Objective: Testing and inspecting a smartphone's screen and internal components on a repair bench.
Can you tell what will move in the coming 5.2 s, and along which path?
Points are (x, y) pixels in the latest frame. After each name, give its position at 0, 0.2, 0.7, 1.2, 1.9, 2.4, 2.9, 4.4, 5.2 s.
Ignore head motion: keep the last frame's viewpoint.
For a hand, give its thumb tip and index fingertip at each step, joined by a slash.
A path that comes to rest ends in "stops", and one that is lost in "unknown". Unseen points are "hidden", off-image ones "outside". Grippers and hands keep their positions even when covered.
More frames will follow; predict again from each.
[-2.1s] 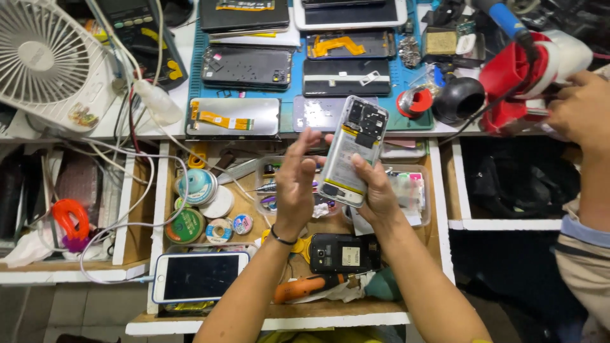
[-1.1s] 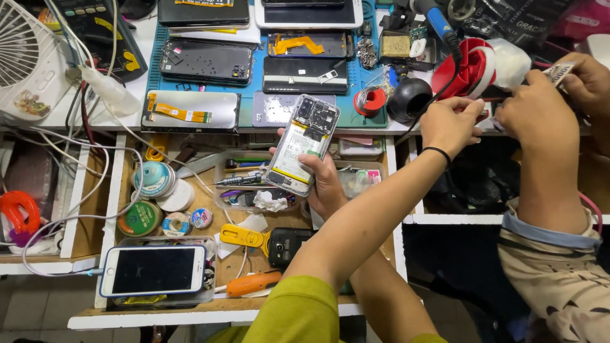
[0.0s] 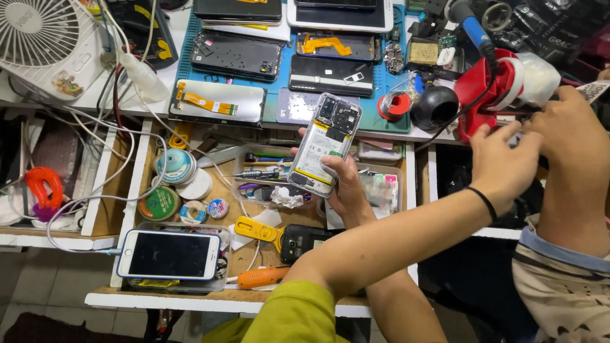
smartphone with back cover removed: (325, 145) (322, 146) (326, 145) (334, 133) (295, 107) (297, 116) (324, 132) (333, 139) (337, 140)
left hand: (532, 135)/(518, 125) (556, 235)/(579, 198) (282, 154)/(252, 111) (313, 177)/(298, 140) (270, 153)/(222, 115) (269, 153)/(243, 125) (303, 170)/(269, 136) (309, 187)/(308, 149) (326, 195)/(325, 174)
right hand: (321, 157)/(315, 124) (319, 160)/(310, 126) (376, 143)/(317, 126) (376, 145)/(331, 115) (371, 161)/(352, 113) (298, 173)/(305, 125) (316, 161)/(324, 129) (380, 139)/(324, 123) (356, 143)/(325, 128)

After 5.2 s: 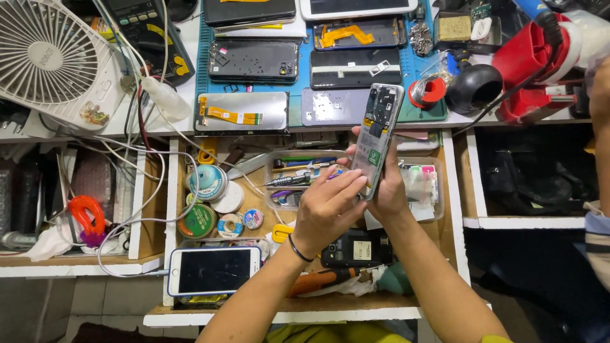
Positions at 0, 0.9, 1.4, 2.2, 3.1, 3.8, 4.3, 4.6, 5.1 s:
smartphone with back cover removed: (376, 141) (374, 157) (376, 159) (380, 161) (384, 162) (379, 162) (381, 161) (381, 163) (386, 160)
left hand: (370, 200)/(368, 179) (332, 166)/(324, 133) (361, 121)/(376, 97) (372, 127)/(383, 101) (379, 134)/(390, 102) (370, 139)/(380, 104) (376, 130)/(388, 102) (374, 136)/(389, 103) (378, 136)/(388, 75)
right hand: (396, 142)/(358, 128) (375, 143)/(391, 109) (370, 150)/(389, 114) (374, 149)/(396, 114) (379, 148)/(399, 113) (374, 148)/(398, 113) (377, 147)/(403, 113) (376, 148)/(403, 115) (385, 146)/(411, 113)

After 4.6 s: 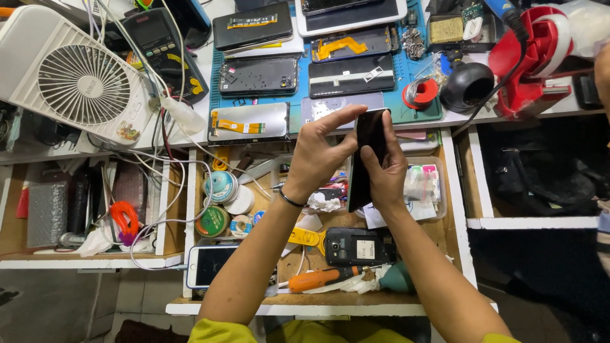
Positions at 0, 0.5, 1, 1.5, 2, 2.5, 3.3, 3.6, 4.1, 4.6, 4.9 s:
smartphone with back cover removed: (367, 160) (371, 157) (369, 159) (385, 153) (393, 148) (406, 151) (358, 168) (356, 164) (355, 165) (382, 184) (415, 210)
left hand: (356, 136)/(367, 104) (359, 135)/(362, 79) (353, 167)/(345, 101) (358, 186)/(339, 121) (357, 195)/(339, 129) (341, 207)/(354, 188) (347, 131)/(349, 101) (345, 129)/(354, 100) (340, 134)/(352, 111) (380, 197)/(366, 148) (401, 243)/(427, 249)
right hand: (364, 147)/(388, 114) (372, 144)/(396, 112) (370, 149)/(398, 117) (386, 145)/(418, 114) (408, 143)/(437, 112) (422, 138)/(393, 129) (355, 165)/(362, 115) (348, 165)/(363, 113) (339, 172)/(367, 114) (420, 168)/(399, 168) (427, 167)/(408, 162)

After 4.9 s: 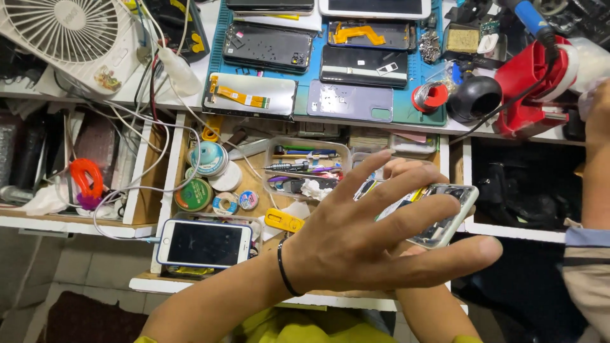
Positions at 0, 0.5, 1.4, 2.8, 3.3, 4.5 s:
smartphone with back cover removed: (417, 212) (383, 170) (363, 164) (351, 166) (337, 172) (327, 172)
left hand: (447, 239)/(489, 248) (370, 178)/(388, 158) (340, 155)/(347, 138) (329, 163)/(336, 148) (316, 170)/(320, 165) (316, 151)/(342, 132)
right hand: (436, 172)/(419, 164) (357, 187)/(420, 149) (338, 182)/(396, 119) (330, 191)/(376, 121) (327, 197)/(353, 133) (316, 203)/(358, 133)

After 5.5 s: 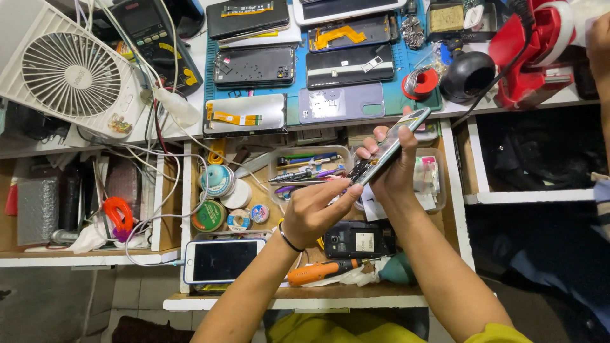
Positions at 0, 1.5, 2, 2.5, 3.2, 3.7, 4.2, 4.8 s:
smartphone with back cover removed: (383, 154) (391, 150) (381, 150) (376, 154) (365, 170) (364, 176) (399, 164) (391, 163)
left hand: (351, 192)/(364, 187) (356, 199)/(358, 200) (350, 192)/(347, 193) (358, 169)/(366, 145) (370, 149)/(394, 111) (382, 130)/(390, 121) (408, 170)/(409, 127) (386, 180)/(396, 174)
right hand: (411, 124)/(391, 116) (392, 131)/(424, 105) (374, 135)/(411, 108) (388, 130)/(394, 110) (384, 127)/(386, 106) (377, 129)/(384, 104) (407, 138)/(395, 134) (414, 160)/(405, 123)

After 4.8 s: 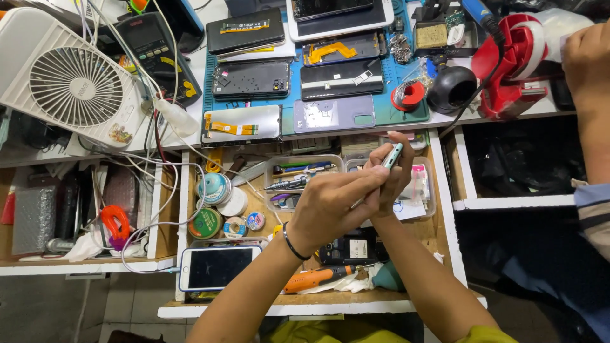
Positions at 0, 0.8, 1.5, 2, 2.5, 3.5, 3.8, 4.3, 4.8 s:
smartphone with back cover removed: (380, 171) (363, 174) (358, 177) (353, 183) (348, 187) (378, 175) (383, 169) (340, 194) (352, 159)
left hand: (375, 187)/(384, 181) (346, 170)/(350, 163) (346, 183)/(360, 137) (356, 165)/(373, 131) (349, 160)/(365, 151) (368, 226)/(344, 132) (371, 220)/(344, 136) (305, 196)/(370, 177) (370, 216)/(336, 160)
right hand: (403, 169)/(395, 134) (365, 163)/(368, 126) (365, 173)/(360, 138) (363, 172)/(373, 136) (357, 173)/(382, 131) (401, 143)/(380, 118) (402, 149)/(380, 118) (352, 156)/(295, 173) (379, 135)/(339, 125)

